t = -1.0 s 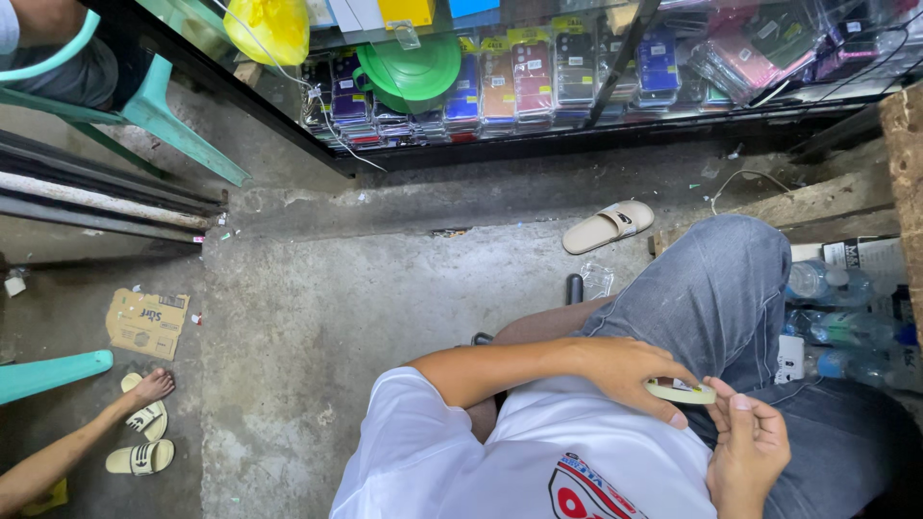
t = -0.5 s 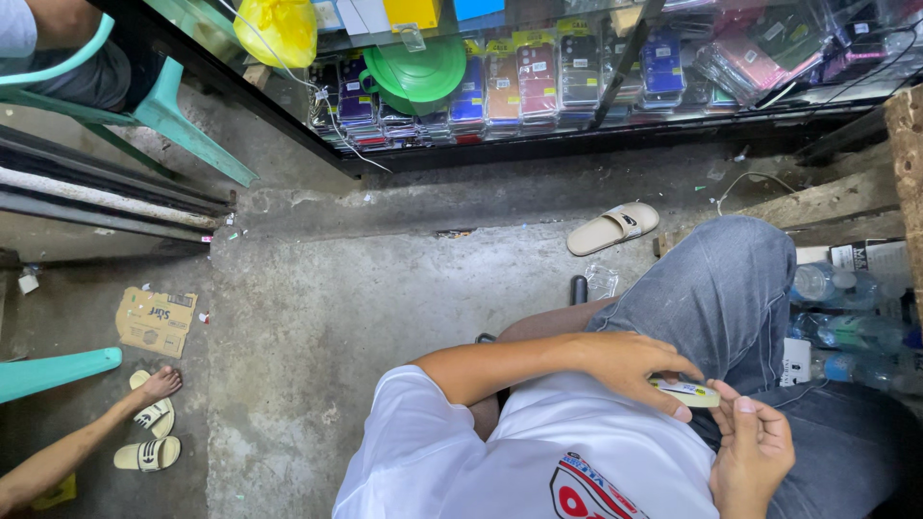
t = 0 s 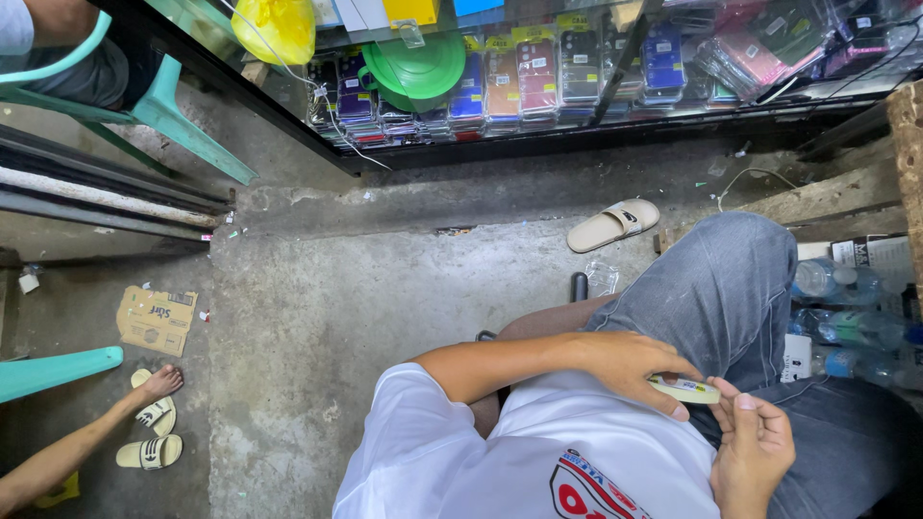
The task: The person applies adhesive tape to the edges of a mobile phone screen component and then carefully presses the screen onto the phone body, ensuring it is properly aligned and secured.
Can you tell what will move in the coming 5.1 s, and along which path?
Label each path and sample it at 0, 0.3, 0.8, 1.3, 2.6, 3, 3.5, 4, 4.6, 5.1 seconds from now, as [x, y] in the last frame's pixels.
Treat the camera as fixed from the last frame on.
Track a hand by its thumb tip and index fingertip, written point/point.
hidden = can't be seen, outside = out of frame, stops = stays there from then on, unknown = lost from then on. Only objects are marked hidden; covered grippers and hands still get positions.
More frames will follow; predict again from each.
roll of pale yellow adhesive tape: [685, 389] [685, 388] [685, 388] [686, 391] [702, 385] [726, 394] [766, 388] [771, 405] [729, 413] [735, 416]
left hand: [679, 420]/[701, 381] [679, 420]/[702, 383] [677, 418]/[703, 384] [676, 418]/[701, 385] [709, 411]/[733, 393] [732, 420]/[766, 402] [762, 425]/[794, 412] [754, 440]/[781, 431] [721, 448]/[746, 427] [711, 431]/[743, 429]
right hand: [745, 398]/[742, 400] [746, 398]/[743, 401] [744, 398]/[741, 401] [748, 399]/[743, 401] [752, 401]/[753, 398] [785, 419]/[781, 420] [810, 411]/[796, 406] [817, 392]/[807, 386] [792, 395]/[783, 400] [786, 432]/[777, 436]

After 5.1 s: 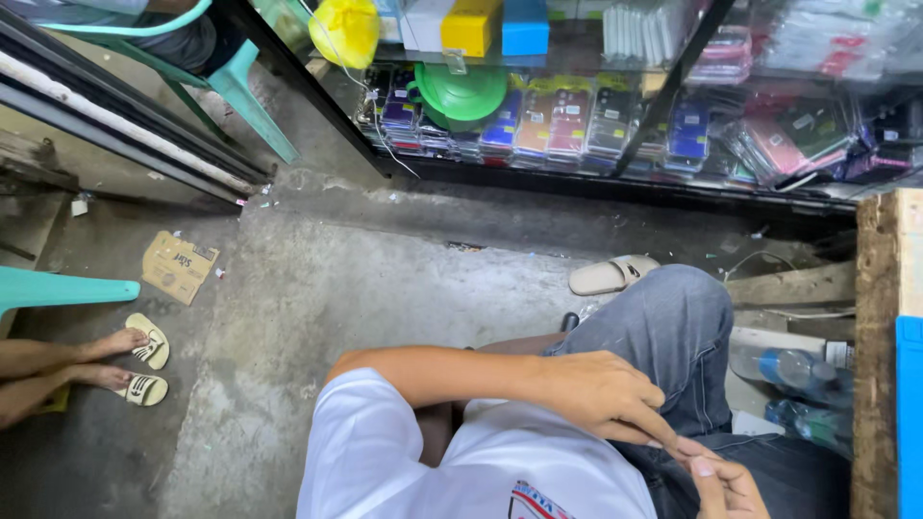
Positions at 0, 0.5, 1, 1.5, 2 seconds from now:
left hand: [646, 450]/[672, 450] [645, 455]/[671, 461] [662, 465]/[708, 453] outside [717, 480]/[761, 490]
right hand: [707, 465]/[700, 468] [698, 468]/[673, 470] [710, 461]/[671, 438] [716, 506]/[708, 506] [727, 492]/[718, 491]

